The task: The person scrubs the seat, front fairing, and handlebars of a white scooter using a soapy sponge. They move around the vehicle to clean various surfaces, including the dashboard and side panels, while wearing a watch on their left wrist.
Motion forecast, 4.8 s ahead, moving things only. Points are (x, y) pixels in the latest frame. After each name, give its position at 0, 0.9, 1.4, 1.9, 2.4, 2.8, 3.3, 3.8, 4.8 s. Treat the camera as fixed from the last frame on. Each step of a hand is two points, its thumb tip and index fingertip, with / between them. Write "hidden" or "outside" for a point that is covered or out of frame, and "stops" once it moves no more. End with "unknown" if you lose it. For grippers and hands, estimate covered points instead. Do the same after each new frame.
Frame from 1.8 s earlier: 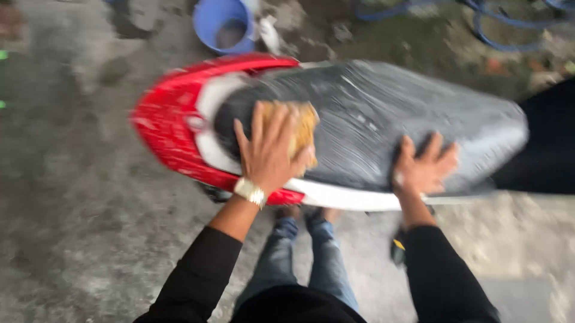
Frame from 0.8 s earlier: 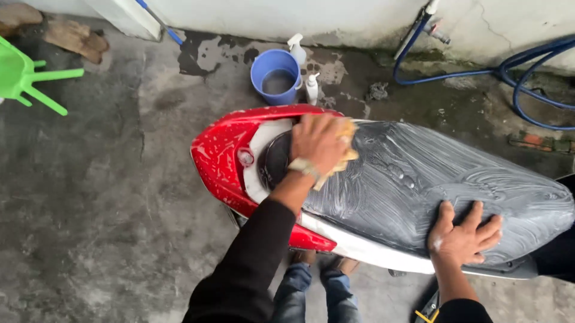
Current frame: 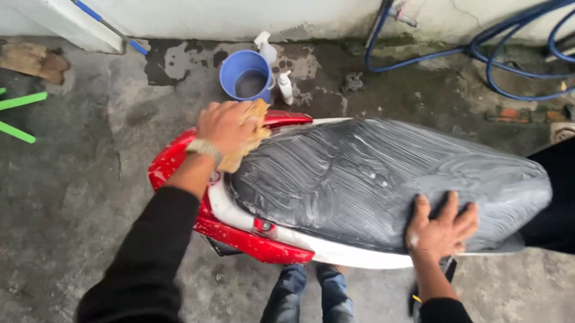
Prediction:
yellow soapy sponge cloth: (243, 135) (218, 216) (192, 218) (194, 221) (248, 246) (252, 248) (236, 236) (208, 221) (247, 237)
left hand: (257, 121)/(255, 114) (226, 218)/(226, 192) (196, 218)/(171, 200) (199, 213)/(165, 212) (235, 232)/(196, 232) (246, 229)/(205, 230) (232, 213)/(190, 214) (212, 213)/(173, 219) (241, 221)/(201, 220)
right hand: (421, 199)/(455, 196) (425, 201)/(454, 197) (424, 199)/(452, 196) (368, 196)/(395, 181) (316, 228)/(336, 176) (316, 232)/(336, 179) (316, 227)/(335, 178) (318, 223)/(335, 178) (320, 217)/(335, 177)

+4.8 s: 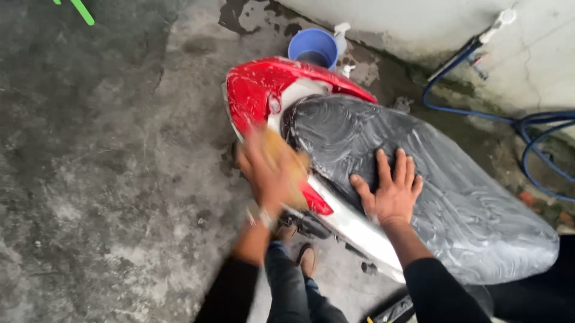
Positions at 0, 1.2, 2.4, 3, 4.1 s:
yellow soapy sponge cloth: (280, 166) (255, 128) (260, 141) (297, 177) (262, 132)
left hand: (283, 150)/(250, 132) (260, 121)/(229, 105) (269, 131)/(235, 119) (296, 166)/(263, 150) (271, 132)/(268, 105)
right hand: (350, 179)/(378, 152) (354, 176)/(379, 152) (355, 175)/(378, 151) (356, 175)/(380, 152) (363, 173)/(383, 154)

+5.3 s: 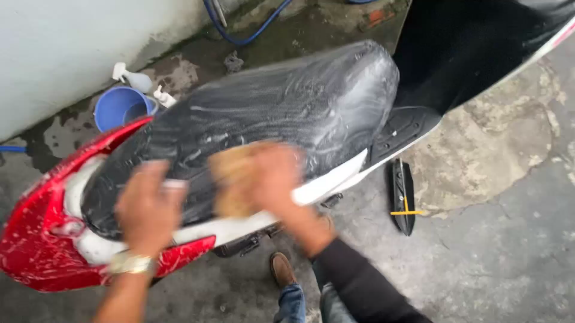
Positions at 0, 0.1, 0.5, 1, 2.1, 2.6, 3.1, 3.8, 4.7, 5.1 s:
yellow soapy sponge cloth: (243, 178) (317, 142) (310, 139) (366, 102) (296, 72) (331, 102) (316, 126) (324, 92) (357, 98) (380, 58)
left hand: (177, 183)/(159, 162) (232, 173)/(203, 143) (253, 146)/(220, 121) (247, 150)/(221, 123) (250, 152)/(234, 121) (248, 150)/(234, 121) (247, 149)/(234, 122) (304, 136)/(284, 105) (334, 118)/(322, 96) (348, 112)/(316, 94)
right hand: (245, 179)/(249, 163) (314, 144)/(322, 133) (294, 143)/(314, 127) (362, 97)/(374, 92) (276, 63)/(294, 57) (325, 95)/(341, 69) (308, 120)/(322, 97) (315, 94)/(329, 71) (345, 101)/(350, 73) (382, 51)/(389, 39)

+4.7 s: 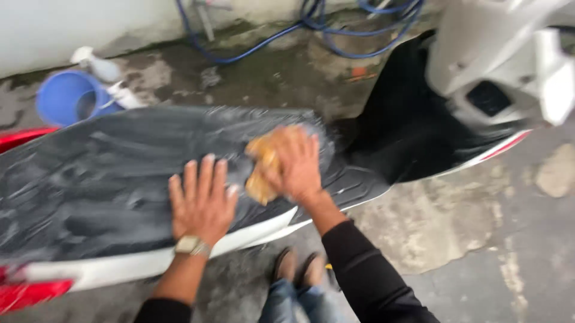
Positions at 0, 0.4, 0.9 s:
yellow soapy sponge cloth: (268, 167) (293, 136) (317, 147)
left hand: (231, 186)/(221, 162) (255, 180)/(224, 154) (309, 154)/(289, 129)
right hand: (255, 167)/(266, 141) (294, 131)/(307, 120) (316, 142)/(328, 124)

